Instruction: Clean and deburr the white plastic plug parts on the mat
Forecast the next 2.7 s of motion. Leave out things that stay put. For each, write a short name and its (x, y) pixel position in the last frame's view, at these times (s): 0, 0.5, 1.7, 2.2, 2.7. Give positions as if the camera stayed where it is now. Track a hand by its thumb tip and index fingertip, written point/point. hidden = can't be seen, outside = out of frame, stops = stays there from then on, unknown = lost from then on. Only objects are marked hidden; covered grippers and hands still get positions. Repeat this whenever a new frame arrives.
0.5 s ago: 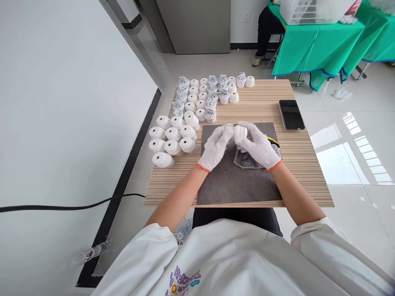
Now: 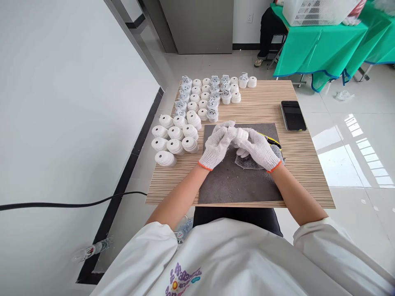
white plastic plug body: (234, 134) (223, 141) (159, 162) (177, 162) (177, 162)
white plastic plug cap: (243, 136) (234, 141) (157, 157) (171, 159) (171, 159)
left hand: (233, 129)/(230, 142) (221, 143)/(221, 141) (163, 163)/(141, 150) (142, 164)/(125, 158) (144, 163)/(134, 156)
right hand: (231, 139)/(234, 133) (224, 143)/(228, 133) (175, 165)/(168, 153) (247, 89)/(250, 70) unknown

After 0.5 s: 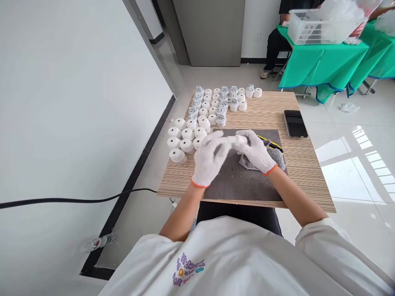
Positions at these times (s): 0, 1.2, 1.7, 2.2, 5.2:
white plastic plug body: (230, 142) (173, 158) (188, 159) stops
white plastic plug cap: (240, 143) (172, 154) (184, 156) stops
white plastic plug body: (249, 92) (249, 92) (249, 92) hidden (223, 144)
left hand: (228, 143)/(228, 143) (176, 160)/(157, 148) (158, 159)/(144, 154) (160, 159)/(153, 152) unknown
right hand: (231, 144)/(235, 136) (187, 162)/(181, 152) (253, 99)/(256, 82) unknown

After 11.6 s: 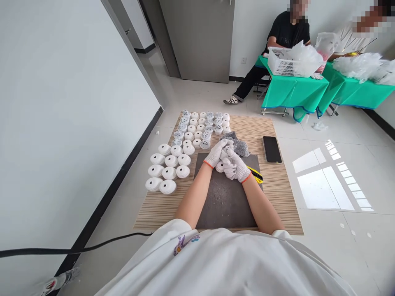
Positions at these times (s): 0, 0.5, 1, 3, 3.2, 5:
left hand: (228, 138)/(230, 143) (231, 138)/(232, 139) (229, 138)/(230, 138) (229, 134)/(229, 133) (229, 139)/(229, 138) (227, 139)/(227, 138)

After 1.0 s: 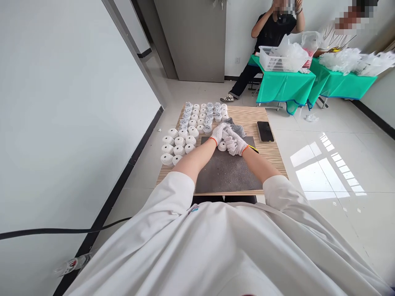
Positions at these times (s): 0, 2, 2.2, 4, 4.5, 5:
left hand: (227, 123)/(228, 123) (227, 117)/(227, 118) (227, 122)/(228, 122) (225, 124)/(226, 124) (229, 124)/(227, 124) (226, 139)/(226, 132)
right hand: (234, 134)/(220, 141) (227, 120)/(223, 121) (226, 120)/(223, 121) (228, 127)/(229, 130) (230, 128)/(228, 130) (231, 144)/(233, 135)

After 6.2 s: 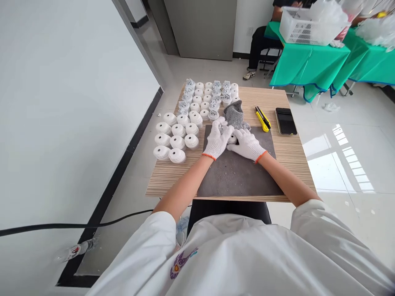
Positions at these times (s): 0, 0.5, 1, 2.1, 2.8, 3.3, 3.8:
white plastic plug body: hidden hidden (232, 126) (239, 124) (236, 123) (237, 124) (239, 123)
white plastic plug cap: (232, 139) (248, 123) stops
left hand: (230, 128)/(224, 120) (231, 120)/(223, 118) unknown
right hand: (228, 148)/(230, 136) (245, 126)/(246, 119) (229, 131)/(231, 122) (234, 123)/(237, 124) (231, 125)/(235, 130) (231, 127)/(235, 123) (236, 122)/(234, 132)

